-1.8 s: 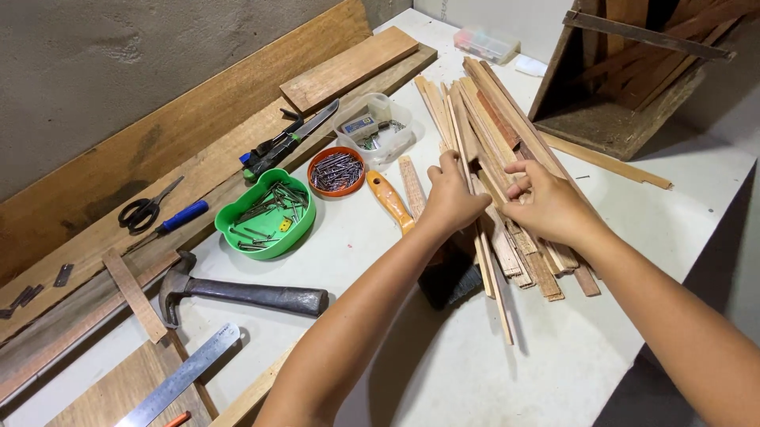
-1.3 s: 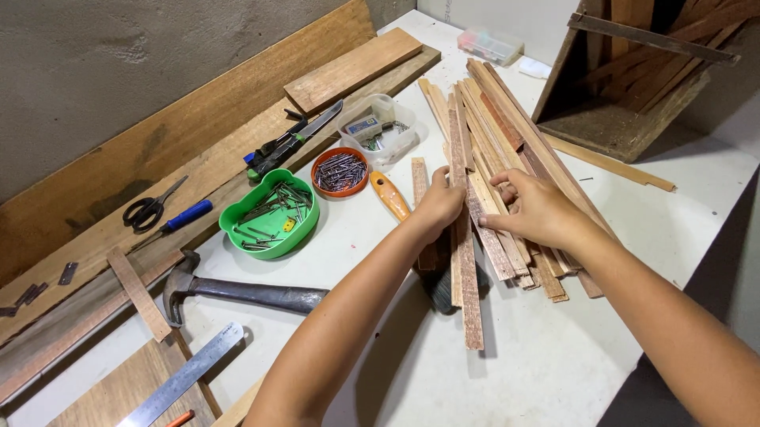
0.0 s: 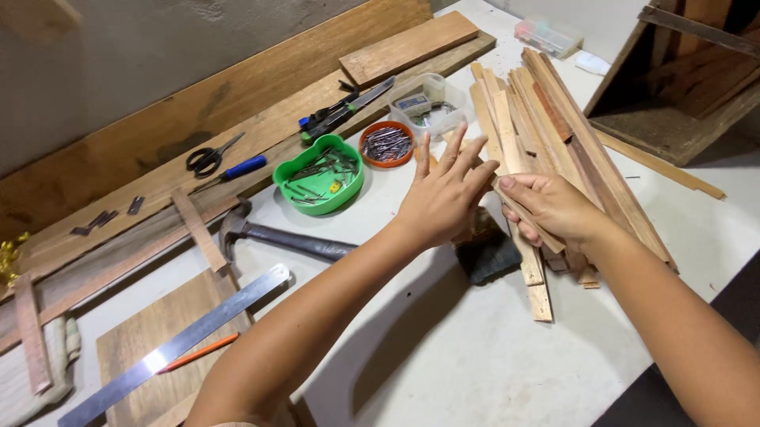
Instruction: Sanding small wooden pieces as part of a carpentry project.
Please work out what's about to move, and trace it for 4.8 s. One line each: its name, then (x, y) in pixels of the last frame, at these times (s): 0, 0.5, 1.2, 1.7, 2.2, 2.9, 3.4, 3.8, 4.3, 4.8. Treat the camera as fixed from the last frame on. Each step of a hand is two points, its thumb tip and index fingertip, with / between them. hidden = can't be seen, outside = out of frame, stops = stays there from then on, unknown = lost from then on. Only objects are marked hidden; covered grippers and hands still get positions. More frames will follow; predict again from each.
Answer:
short wooden strip with nail holes: (528, 217) (353, 278) (225, 408) (249, 393) stops
long pale wooden strip: (176, 414) (176, 414) (176, 414) (157, 393) (141, 278) (189, 263) stops
orange pencil: (197, 353) (197, 353) (197, 353) (197, 353) (197, 353) (193, 356) outside outside outside outside
left hand: (479, 189)/(492, 160) (325, 298)/(324, 282) outside/(150, 418) (118, 425)/(116, 410) (83, 329)/(78, 317) (172, 369)/(165, 366) outside outside outside outside
right hand: (503, 180)/(487, 194) (353, 297)/(350, 279) (206, 418)/(205, 387) (203, 369)/(194, 351) (138, 286)/(135, 275) (194, 367)/(195, 349) outside/(49, 412) outside outside outside

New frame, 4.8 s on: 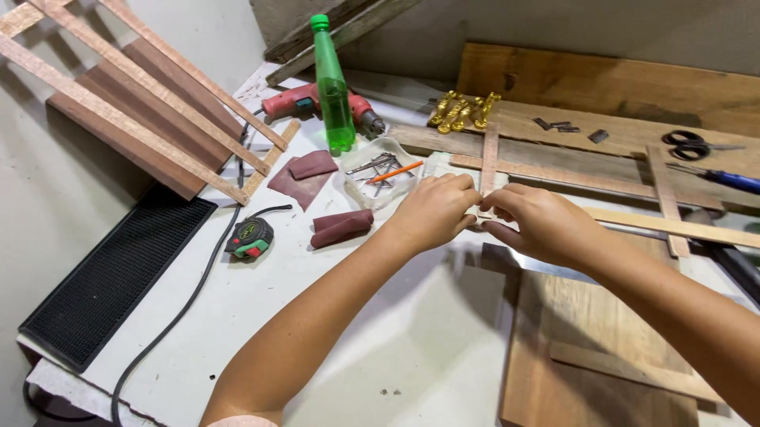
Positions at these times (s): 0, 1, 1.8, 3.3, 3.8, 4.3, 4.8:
short wooden strip with nail holes: (635, 371) (635, 371) (635, 371) (587, 355) (594, 347) (587, 339) (587, 339)
steel ruler: (570, 272) (569, 270) (386, 238) (332, 232) stops
left hand: (472, 220)/(472, 206) (640, 297)/(647, 281) (405, 244)/(405, 222) (560, 337)/(562, 328) (567, 303)/(562, 292) (481, 253)/(476, 241) (344, 226)/(331, 179)
right hand: (484, 228)/(486, 208) (679, 313)/(669, 277) (438, 232)/(419, 219) (604, 380)/(590, 345) (573, 313)/(580, 298) (492, 259)/(499, 238) (353, 213)/(348, 193)

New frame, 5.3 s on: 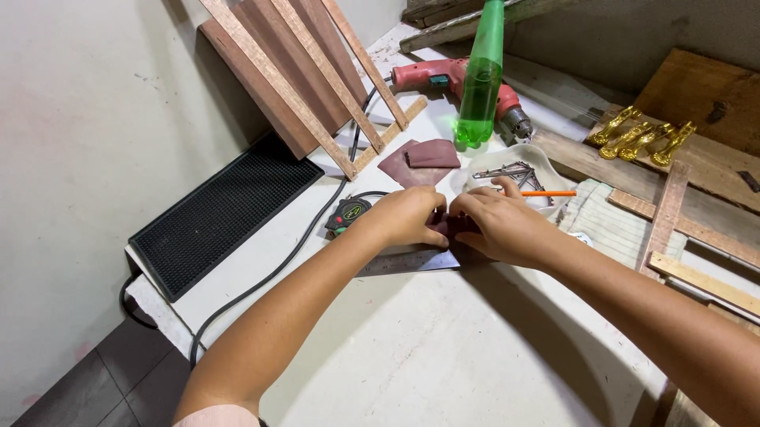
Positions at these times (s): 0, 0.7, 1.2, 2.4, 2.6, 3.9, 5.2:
rolled maroon sandpaper: (446, 223) (585, 327) outside outside outside outside outside
left hand: (444, 247)/(434, 219) (570, 335)/(570, 305) outside outside/(759, 358) outside outside outside
right hand: (460, 242)/(455, 217) (589, 347)/(595, 306) outside outside outside outside outside

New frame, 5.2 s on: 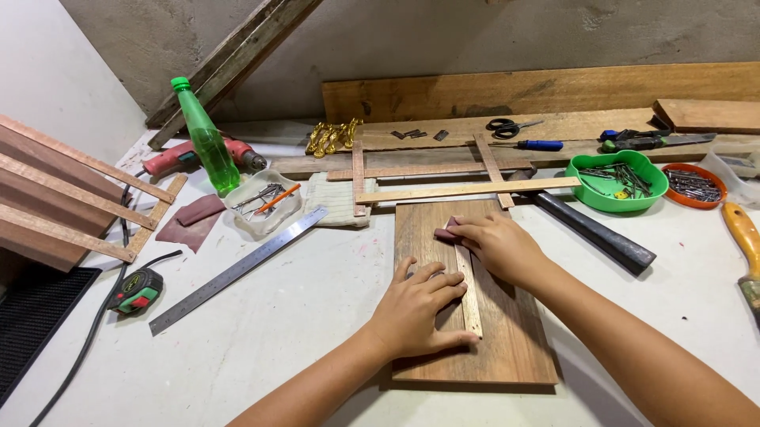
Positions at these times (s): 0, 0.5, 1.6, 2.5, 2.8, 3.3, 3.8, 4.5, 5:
short wooden strip with nail holes: (467, 279) (466, 277) (468, 276) (459, 254) (451, 244) (460, 252) (463, 247) (459, 266) (457, 287)
rolled maroon sandpaper: (450, 231) (451, 259) (450, 227) (444, 233) (448, 264) (449, 248) (470, 263) (486, 245) (442, 251)
left hand: (475, 342)/(461, 290) (476, 338)/(459, 286) (480, 334)/(462, 291) (468, 304)/(458, 297) (461, 305)/(447, 301) (459, 322)/(462, 299) (461, 294)/(455, 296) (468, 290)/(471, 286) (470, 333)/(445, 276)
right hand: (465, 242)/(451, 227) (470, 272)/(449, 256) (465, 235)/(449, 222) (458, 244)/(444, 232) (469, 290)/(452, 271) (461, 256)/(444, 243) (484, 283)/(469, 263) (497, 261)/(486, 240) (461, 263)/(449, 242)

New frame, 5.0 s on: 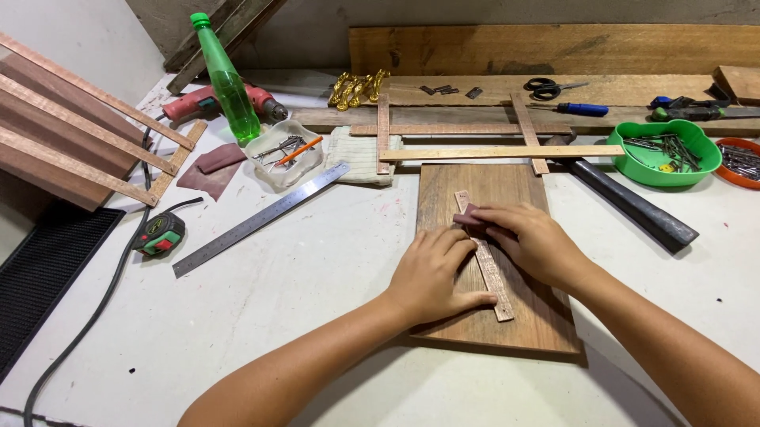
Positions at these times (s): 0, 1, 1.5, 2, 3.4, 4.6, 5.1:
rolled maroon sandpaper: (470, 218) (468, 213) (467, 208) (455, 192) (465, 213) (473, 190) (498, 221)
left hand: (493, 301)/(472, 243) (517, 316)/(483, 249) (516, 314)/(488, 246) (518, 320)/(485, 261) (497, 306)/(476, 271) (481, 289)/(463, 286) (441, 236)/(449, 229)
right hand: (489, 232)/(479, 209) (486, 228)/(473, 215) (488, 222)/(473, 205) (469, 204)/(460, 190) (479, 227)/(469, 215) (487, 198)/(478, 185) (517, 229)/(503, 213)

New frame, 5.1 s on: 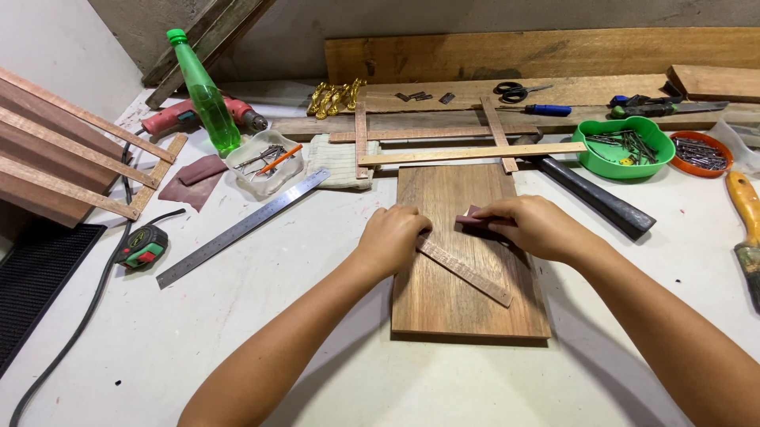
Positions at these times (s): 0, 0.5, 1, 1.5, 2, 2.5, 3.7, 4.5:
short wooden strip with nail holes: (457, 267) (471, 240) (448, 245) (453, 252) (458, 255) (456, 251) (456, 253) (452, 246)
rolled maroon sandpaper: (471, 221) (459, 238) (466, 224) (446, 235) (451, 204) (447, 201) (446, 213) (444, 191)
left hand: (419, 238)/(426, 231) (444, 207)/(436, 200) (428, 271)/(437, 203) (451, 282)/(431, 199) (457, 290)/(427, 194) (455, 285)/(428, 189) (455, 283)/(427, 193) (455, 280)/(438, 213)
right hand: (489, 227)/(476, 213) (477, 248)/(459, 233) (482, 233)/(467, 214) (463, 245)/(451, 232) (467, 214)/(458, 201) (460, 212)/(452, 200) (464, 223)/(455, 211) (461, 200)/(454, 187)

